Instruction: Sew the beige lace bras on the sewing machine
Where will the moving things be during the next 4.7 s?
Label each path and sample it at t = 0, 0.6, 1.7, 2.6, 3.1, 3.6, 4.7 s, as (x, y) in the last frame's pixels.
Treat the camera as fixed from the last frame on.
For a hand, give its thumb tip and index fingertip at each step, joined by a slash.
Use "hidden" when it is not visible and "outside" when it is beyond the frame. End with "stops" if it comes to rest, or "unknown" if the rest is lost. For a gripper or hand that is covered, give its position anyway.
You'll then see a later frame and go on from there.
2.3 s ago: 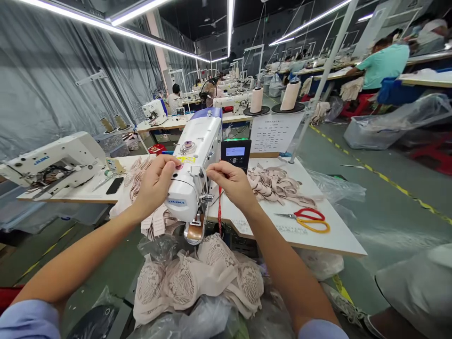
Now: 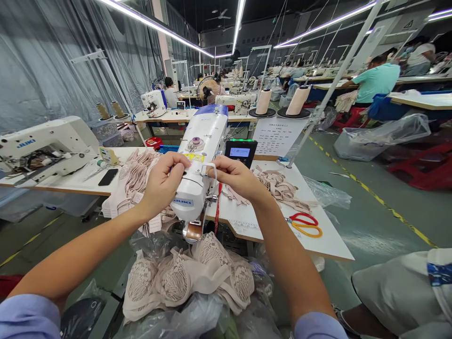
right hand: (208, 171)/(204, 174) (207, 176)/(207, 180) (210, 171)/(210, 172) (222, 189)/(222, 170) (219, 186)/(220, 170) (222, 185)/(221, 166) (204, 228)/(199, 232)

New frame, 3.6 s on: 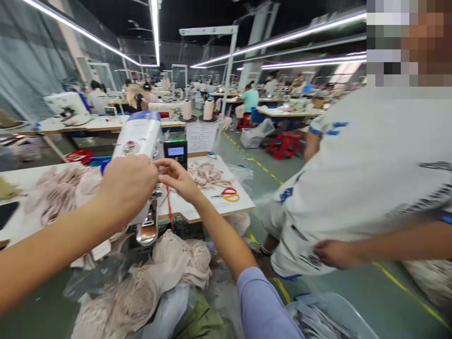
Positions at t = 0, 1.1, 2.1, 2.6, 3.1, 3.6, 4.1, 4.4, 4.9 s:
red-handled thread snips on a red cord: hidden hidden hidden (228, 269) (184, 267) (156, 261) (168, 260) (167, 252) (155, 224)
left hand: (151, 173)/(150, 188) (158, 288)/(159, 295) (142, 243)/(143, 241) unknown
right hand: (159, 178)/(156, 164) (154, 220)/(152, 228) (193, 218)/(187, 218) (216, 247)/(216, 246) (186, 241)/(178, 253) (157, 242)/(155, 258) (169, 241)/(163, 252) (164, 240)/(164, 246) (150, 222)/(149, 222)

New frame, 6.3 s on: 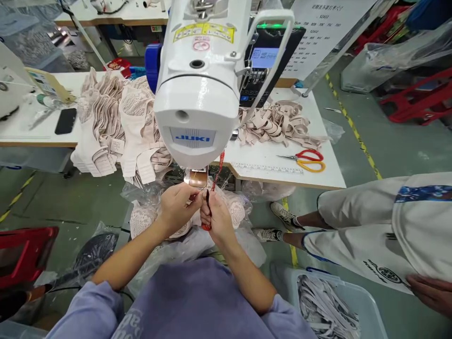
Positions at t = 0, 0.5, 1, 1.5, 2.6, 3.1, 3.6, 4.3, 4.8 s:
left hand: (198, 191)/(197, 198) (194, 173)/(193, 180) (194, 172)/(192, 181) (194, 172)/(191, 182) (197, 170)/(189, 182) unknown
right hand: (212, 192)/(206, 201) (247, 211)/(250, 206) (241, 213)/(243, 207) (239, 211)/(240, 206) (204, 172)/(196, 167) (195, 162)/(195, 164) (201, 164)/(202, 165) (213, 173)/(211, 175) (215, 218)/(214, 216)

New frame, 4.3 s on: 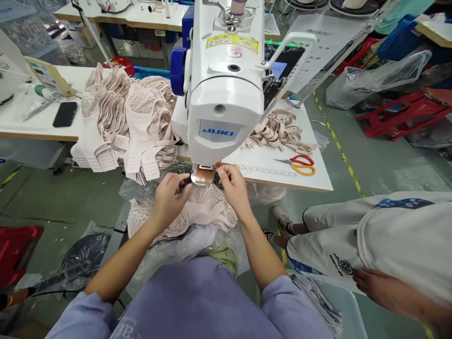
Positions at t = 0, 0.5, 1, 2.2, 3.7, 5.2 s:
beige lace bra: (194, 209) (194, 209) (184, 214) (193, 227) (201, 189) (212, 202)
left hand: (188, 186)/(189, 177) (176, 233)/(176, 233) (175, 230)/(175, 223) (192, 204)/(186, 213) (189, 167)/(189, 168) (149, 218)/(146, 225)
right hand: (220, 171)/(216, 173) (217, 216)/(215, 214) (196, 230)/(195, 226) (192, 222)/(194, 228) (208, 174)/(209, 179) (239, 203)/(239, 202)

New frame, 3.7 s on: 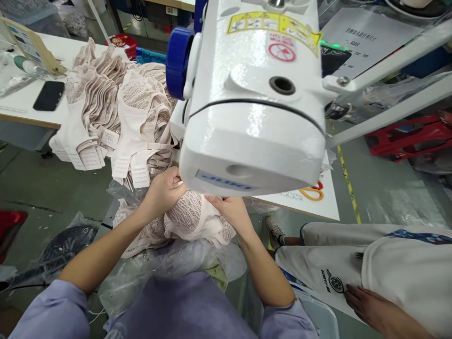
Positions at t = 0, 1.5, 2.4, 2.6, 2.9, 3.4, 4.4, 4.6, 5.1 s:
beige lace bra: (194, 215) (206, 216) (206, 216) (206, 216) (206, 216) (206, 216) hidden hidden hidden
beige lace bra: hidden (141, 235) (211, 292) (214, 274) (213, 268) (201, 282) (203, 220) (202, 219) (199, 218)
left hand: (183, 184)/(183, 184) (134, 227)/(131, 233) (199, 249)/(202, 250) (201, 246)/(193, 251) (206, 262)/(188, 260) (204, 265)/(198, 269) (185, 188)/(183, 191) (186, 188)/(183, 191) (181, 188)/(179, 191)
right hand: (204, 194)/(205, 198) (235, 222)/(235, 218) outside/(211, 314) (242, 256)/(236, 242) (276, 96)/(284, 90) (274, 166)/(246, 164) (208, 194)/(207, 196) (210, 193)/(206, 191) (212, 233)/(204, 225)

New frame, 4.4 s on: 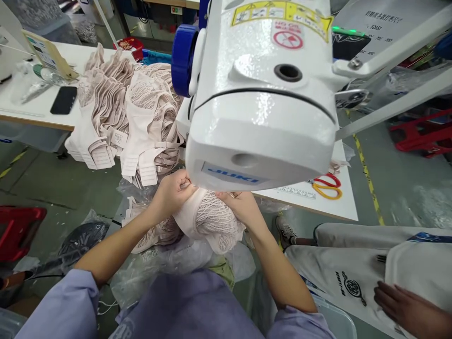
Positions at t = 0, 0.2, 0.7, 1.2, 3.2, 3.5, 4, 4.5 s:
beige lace bra: (210, 217) (209, 216) (207, 215) (219, 225) (208, 210) (204, 209) (216, 212) (203, 233)
left hand: (192, 185)/(191, 188) (193, 185)/(190, 188) (188, 185)/(186, 188) (192, 205)/(196, 202) (195, 174)/(189, 177) (195, 174)/(189, 175) (179, 182)/(181, 175) (201, 203)/(191, 212)
right hand: (215, 191)/(214, 193) (217, 190)/(213, 188) (219, 231)/(211, 223) (246, 233)/(237, 222) (221, 192)/(222, 177) (226, 207)/(219, 201) (261, 205)/(257, 202) (211, 206)/(214, 217)

